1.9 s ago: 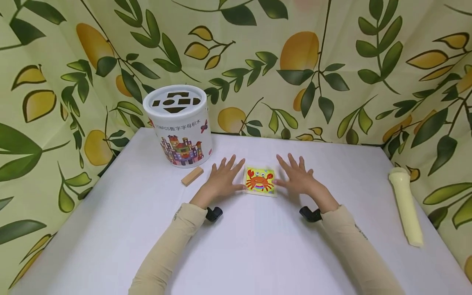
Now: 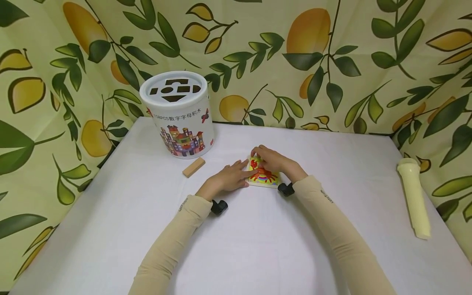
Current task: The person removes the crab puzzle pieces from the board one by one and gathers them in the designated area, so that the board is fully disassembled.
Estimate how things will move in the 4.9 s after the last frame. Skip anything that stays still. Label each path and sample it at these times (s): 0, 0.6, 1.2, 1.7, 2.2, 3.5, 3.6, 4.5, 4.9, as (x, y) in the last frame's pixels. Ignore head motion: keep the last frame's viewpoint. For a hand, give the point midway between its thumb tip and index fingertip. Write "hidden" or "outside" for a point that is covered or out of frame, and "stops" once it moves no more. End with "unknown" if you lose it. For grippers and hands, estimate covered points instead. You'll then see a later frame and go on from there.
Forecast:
puzzle piece with red crab claw: (254, 163) (254, 162) (286, 156) (291, 164) (291, 165) hidden hidden hidden (291, 166)
puzzle piece with crab eyes: (264, 166) (264, 166) (264, 166) (264, 166) (264, 166) (264, 166) (264, 166) (266, 164) (279, 156)
right hand: (258, 161) (258, 159) (294, 153) (298, 160) (298, 160) (263, 168) (263, 167) (269, 160) (285, 153)

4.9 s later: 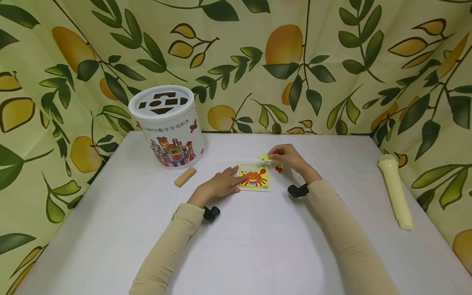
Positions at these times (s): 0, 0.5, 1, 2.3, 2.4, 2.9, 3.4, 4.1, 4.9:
puzzle piece with crab eyes: (265, 159) (293, 167) stops
puzzle piece with red crab claw: (263, 170) (263, 170) (263, 170) (262, 170) (262, 170) (263, 169) (264, 166) (308, 168) (307, 169)
right hand: (271, 156) (300, 162) (300, 164) (263, 172) (262, 172) (264, 169) (270, 162) (313, 163) (313, 165)

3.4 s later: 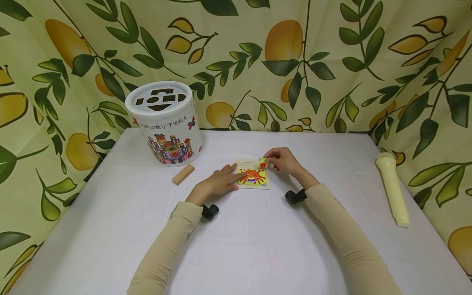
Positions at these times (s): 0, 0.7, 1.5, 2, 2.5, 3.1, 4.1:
puzzle piece with red crab claw: (263, 164) (306, 166) stops
right hand: (268, 160) (312, 161) (311, 163) (274, 161) (247, 171) stops

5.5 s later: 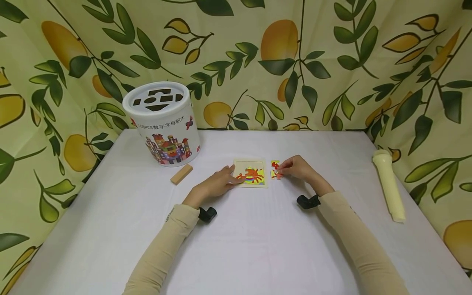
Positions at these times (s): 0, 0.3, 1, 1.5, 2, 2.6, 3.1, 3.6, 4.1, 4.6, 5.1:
puzzle piece with orange crab body: (251, 173) (251, 173) (251, 173) (248, 173) (249, 172) (252, 170) (270, 167) (291, 176) stops
right hand: (283, 172) (282, 173) (255, 165) (251, 169) (252, 168) (255, 166) (275, 161) (296, 170) (298, 173) (280, 169) (259, 175)

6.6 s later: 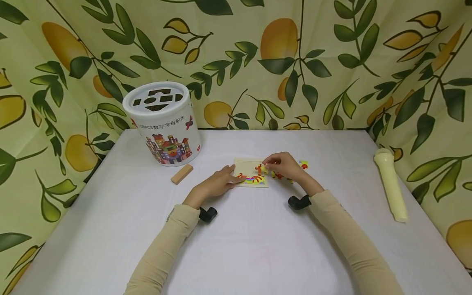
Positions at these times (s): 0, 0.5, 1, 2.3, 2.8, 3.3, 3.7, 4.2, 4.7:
puzzle piece with crab shell side: (261, 169) (298, 170) (306, 178) stops
puzzle piece with crab legs: (242, 177) (242, 177) (242, 177) (242, 177) (241, 178) (241, 177) (244, 172) (276, 176) (278, 189)
right hand: (267, 166) (305, 167) (314, 174) (246, 172) (246, 173) (245, 178) (249, 172) (282, 176) (285, 187)

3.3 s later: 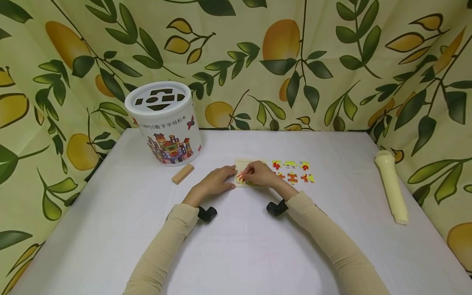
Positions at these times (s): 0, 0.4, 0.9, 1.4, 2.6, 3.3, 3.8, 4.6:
puzzle piece with crab legs: (242, 177) (245, 173) (277, 176) (279, 189) stops
right hand: (246, 178) (250, 172) (283, 176) (285, 187) (251, 178) (250, 180) (250, 181) (257, 174)

